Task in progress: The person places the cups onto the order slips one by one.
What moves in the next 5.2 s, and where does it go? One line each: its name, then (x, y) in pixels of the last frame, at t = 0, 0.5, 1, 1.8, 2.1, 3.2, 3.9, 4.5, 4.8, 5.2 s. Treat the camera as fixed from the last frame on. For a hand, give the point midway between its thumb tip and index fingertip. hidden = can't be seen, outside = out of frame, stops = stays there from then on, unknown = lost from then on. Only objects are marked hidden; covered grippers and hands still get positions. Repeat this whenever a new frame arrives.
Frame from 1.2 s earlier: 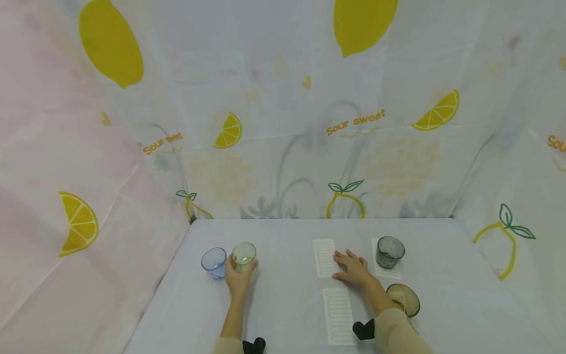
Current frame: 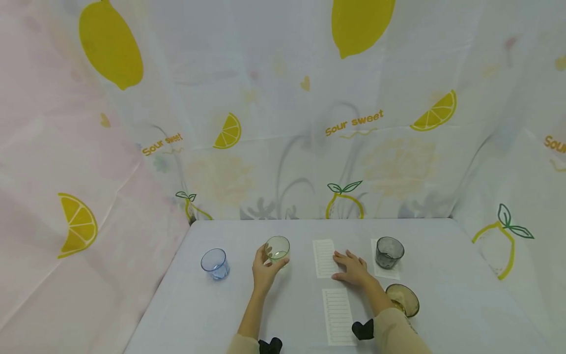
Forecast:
green glass cup: (277, 251) (295, 249) (310, 250) (324, 252) (327, 253) (330, 257) stops
left hand: (272, 252) (290, 250) (306, 250) (318, 252) (321, 254) (325, 258) (319, 265) (292, 272) (271, 275) (244, 277)

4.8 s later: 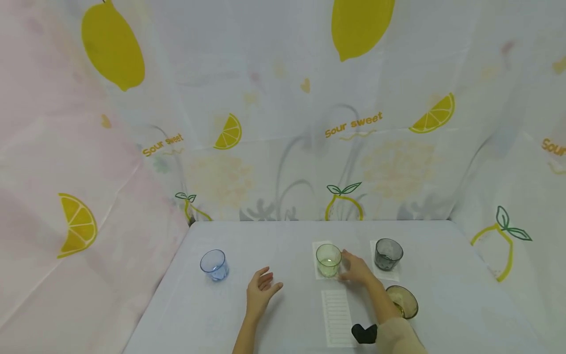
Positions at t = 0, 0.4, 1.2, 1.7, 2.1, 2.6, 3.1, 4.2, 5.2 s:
left hand: (270, 276) (243, 278) (205, 277) (209, 276) (212, 274) stops
right hand: (337, 267) (342, 263) (332, 295) (329, 316) (329, 323) (332, 320) (336, 326) (339, 321) (339, 322)

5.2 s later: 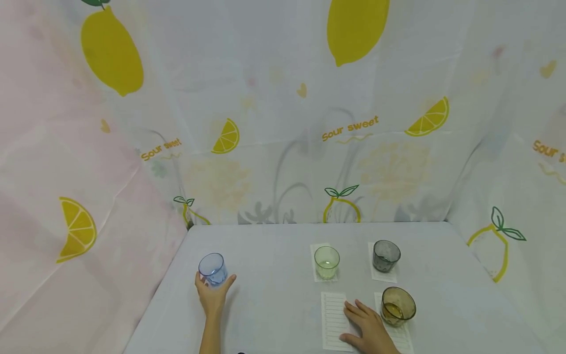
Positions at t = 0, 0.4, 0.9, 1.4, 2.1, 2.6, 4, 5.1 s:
blue glass cup: (212, 269) (212, 269) (212, 269) (212, 269) (212, 269) (212, 269) (241, 270) (288, 289)

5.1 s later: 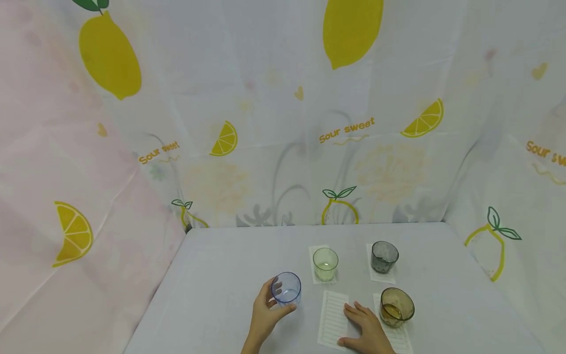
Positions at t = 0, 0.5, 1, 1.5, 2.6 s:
blue glass cup: (287, 290) (312, 305) (324, 313) (330, 314) (338, 316)
left hand: (282, 292) (308, 307) (319, 315) (325, 316) (334, 318)

